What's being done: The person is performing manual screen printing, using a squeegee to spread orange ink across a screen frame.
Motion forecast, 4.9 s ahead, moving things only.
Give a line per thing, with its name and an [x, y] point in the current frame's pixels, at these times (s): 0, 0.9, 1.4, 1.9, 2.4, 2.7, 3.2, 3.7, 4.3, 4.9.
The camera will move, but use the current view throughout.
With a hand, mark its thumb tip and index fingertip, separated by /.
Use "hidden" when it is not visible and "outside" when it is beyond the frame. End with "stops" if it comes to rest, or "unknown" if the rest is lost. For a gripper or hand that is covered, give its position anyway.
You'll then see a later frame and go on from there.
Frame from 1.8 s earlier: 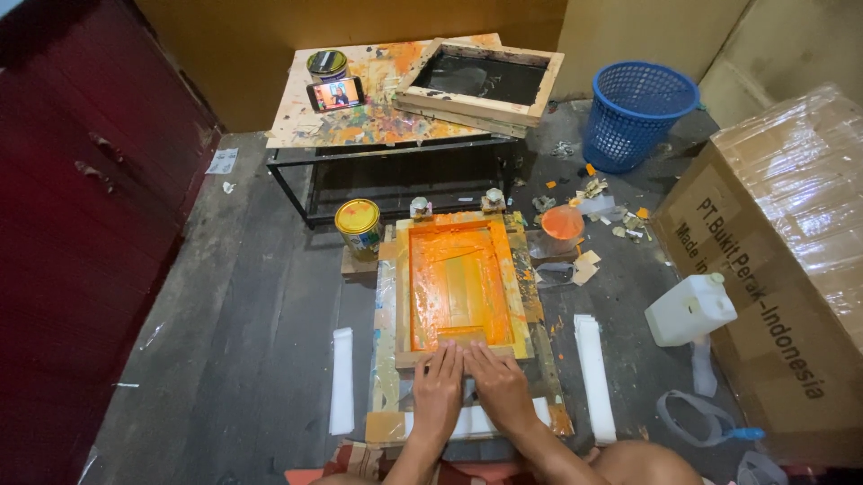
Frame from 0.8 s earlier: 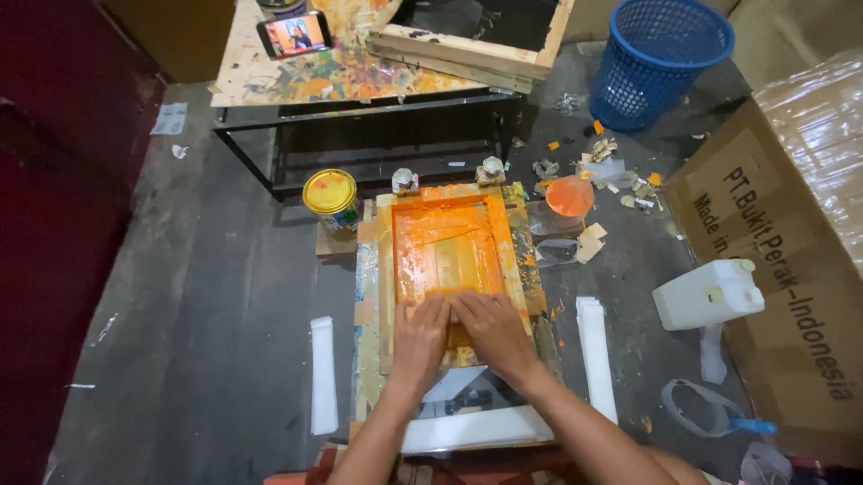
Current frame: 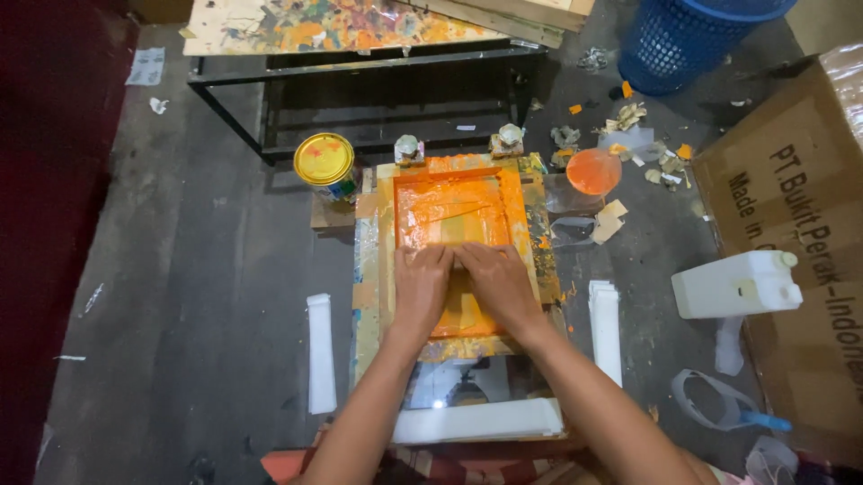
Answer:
wooden squeegee: [454, 256] [457, 364] [464, 369] [464, 368] [462, 365] [461, 364] [462, 361] [462, 334] [452, 234] [458, 317]
left hand: [448, 257]/[451, 261] [455, 379]/[460, 373] [456, 405]/[459, 376] [455, 407]/[459, 378] [455, 407]/[459, 377] [455, 410]/[459, 377] [457, 405]/[461, 375] [455, 339]/[461, 336] [447, 238]/[451, 226] [448, 318]/[456, 320]
right hand: [467, 268]/[453, 252] [479, 390]/[473, 393] [481, 408]/[473, 379] [481, 409]/[472, 380] [486, 408]/[472, 377] [488, 406]/[470, 374] [489, 404]/[472, 371] [481, 347]/[461, 328] [470, 254]/[454, 228] [484, 330]/[466, 322]

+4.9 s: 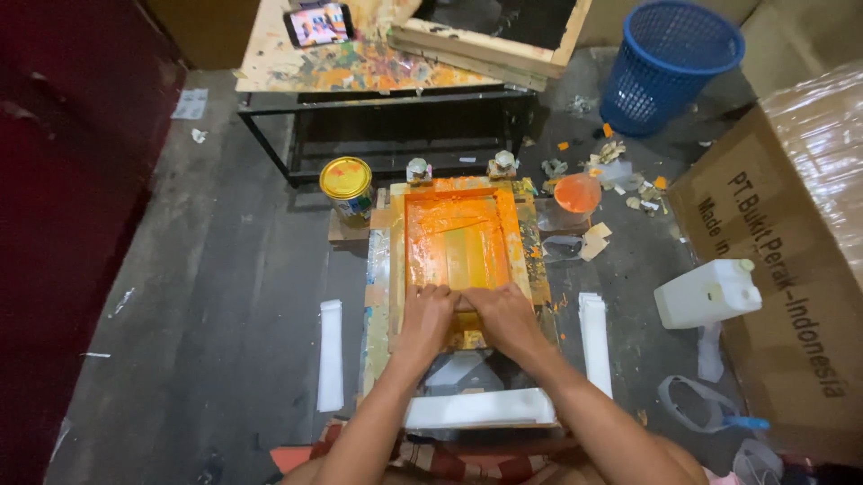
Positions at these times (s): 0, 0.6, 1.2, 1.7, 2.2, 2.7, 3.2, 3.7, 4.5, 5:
wooden squeegee: [460, 299] [465, 340] [465, 338] [464, 336] [464, 334] [465, 333] [465, 316] [454, 232] [464, 309] [467, 340]
left hand: [451, 299]/[458, 302] [457, 349]/[464, 345] [456, 374]/[461, 343] [455, 374]/[460, 343] [455, 372]/[461, 341] [459, 373]/[463, 340] [456, 321]/[460, 323] [447, 233]/[453, 226] [452, 309]/[462, 316] [457, 343]/[463, 349]
right hand: [482, 311]/[467, 303] [478, 360]/[464, 345] [479, 375]/[473, 346] [480, 369]/[472, 345] [481, 369]/[471, 341] [485, 372]/[471, 341] [477, 331]/[463, 311] [468, 251]/[457, 227] [483, 323]/[476, 326] [482, 364]/[474, 362]

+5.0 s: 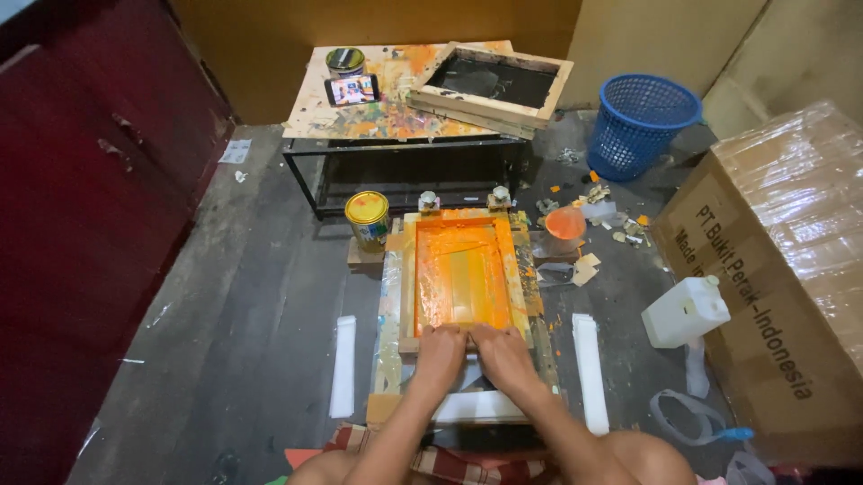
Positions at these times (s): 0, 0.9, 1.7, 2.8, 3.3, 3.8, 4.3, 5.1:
wooden squeegee: [467, 331] [468, 329] [467, 329] [468, 325] [463, 262] [461, 247] [467, 311] [469, 332]
left hand: [458, 336]/[463, 343] [467, 365]/[464, 333] [467, 367]/[464, 334] [461, 346]/[465, 322] [456, 268]/[463, 258] [456, 252]/[459, 242] [456, 321]/[463, 317] [463, 360]/[466, 332]
right hand: [479, 349]/[472, 347] [476, 365]/[474, 334] [477, 361]/[473, 333] [483, 342]/[474, 322] [480, 284]/[465, 259] [469, 259]/[461, 241] [482, 320]/[469, 310] [486, 365]/[478, 332]

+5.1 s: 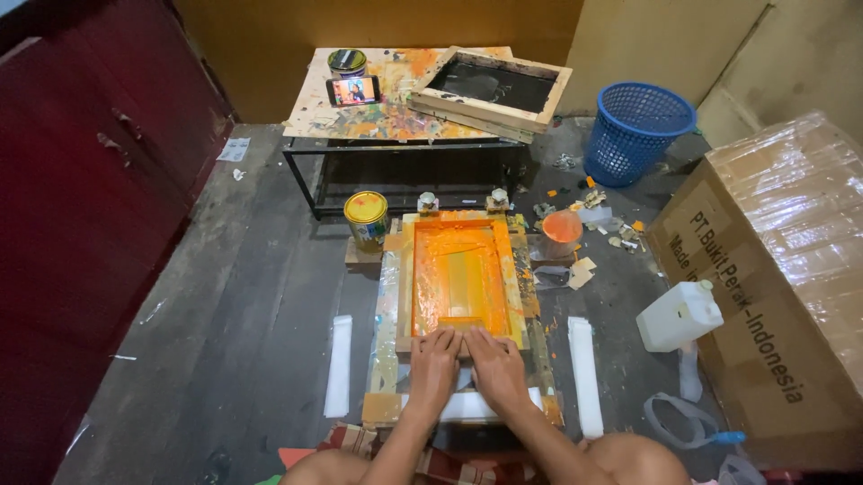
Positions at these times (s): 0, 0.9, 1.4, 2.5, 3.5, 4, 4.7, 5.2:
wooden squeegee: [461, 333] [459, 332] [460, 331] [461, 331] [456, 252] [460, 294] [464, 339] [463, 329]
left hand: [454, 360]/[458, 333] [453, 362]/[456, 335] [453, 364]/[457, 335] [454, 362]/[456, 332] [448, 255]/[455, 244] [448, 303]/[454, 300] [455, 354]/[456, 348] [457, 372]/[458, 335]
right hand: [477, 366]/[469, 333] [474, 370]/[467, 336] [475, 368]/[467, 335] [471, 368]/[467, 331] [466, 260]/[458, 244] [474, 295]/[467, 296] [481, 353]/[477, 351] [481, 369]/[471, 334]

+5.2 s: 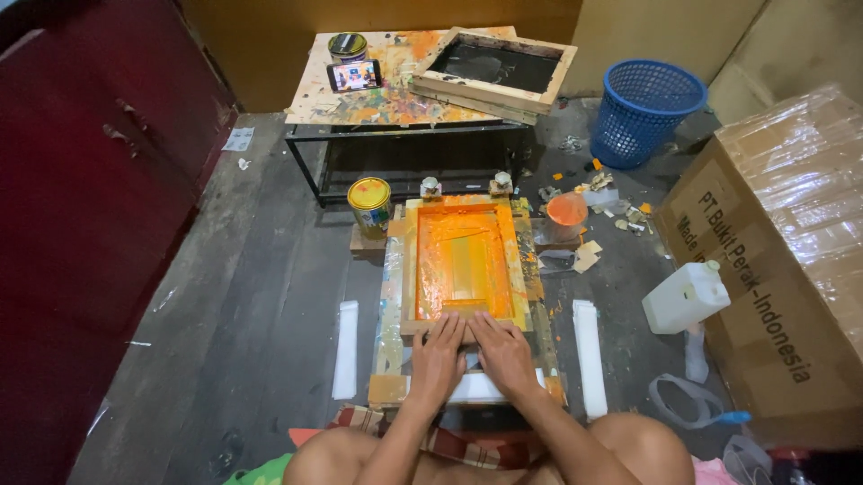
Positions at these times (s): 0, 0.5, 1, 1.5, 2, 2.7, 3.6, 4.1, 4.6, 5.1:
wooden squeegee: [465, 314] [465, 314] [465, 313] [466, 313] [464, 311] [459, 238] [466, 301] [465, 315] stops
left hand: [459, 356]/[460, 320] [460, 358]/[460, 320] [461, 359]/[459, 320] [461, 359]/[460, 319] [458, 337]/[460, 311] [452, 238]/[456, 235] [455, 308]/[462, 306] [460, 331]/[462, 321] [465, 352]/[463, 318] [467, 354]/[464, 318]
right hand: [484, 353]/[473, 318] [482, 352]/[473, 319] [480, 350]/[472, 318] [483, 349]/[473, 318] [481, 341]/[470, 313] [468, 251]/[460, 237] [481, 308]/[472, 304] [477, 333]/[474, 318] [478, 347]/[474, 319] [479, 345]/[475, 318]

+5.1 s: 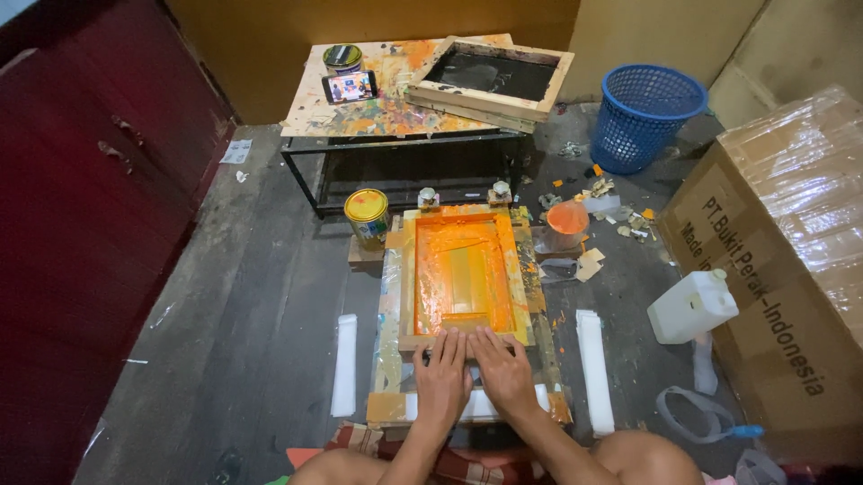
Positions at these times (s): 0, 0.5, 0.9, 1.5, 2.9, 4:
wooden squeegee: [467, 329] [466, 329] [466, 328] [466, 327] [461, 254] [468, 335]
left hand: [465, 372]/[462, 334] [465, 372]/[462, 335] [464, 371]/[462, 334] [461, 364]/[462, 333] [454, 258]/[460, 250] [463, 366]/[464, 336]
right hand: [477, 363]/[473, 334] [477, 364]/[473, 335] [478, 362]/[473, 334] [484, 363]/[474, 332] [472, 262]/[461, 247] [479, 362]/[473, 338]

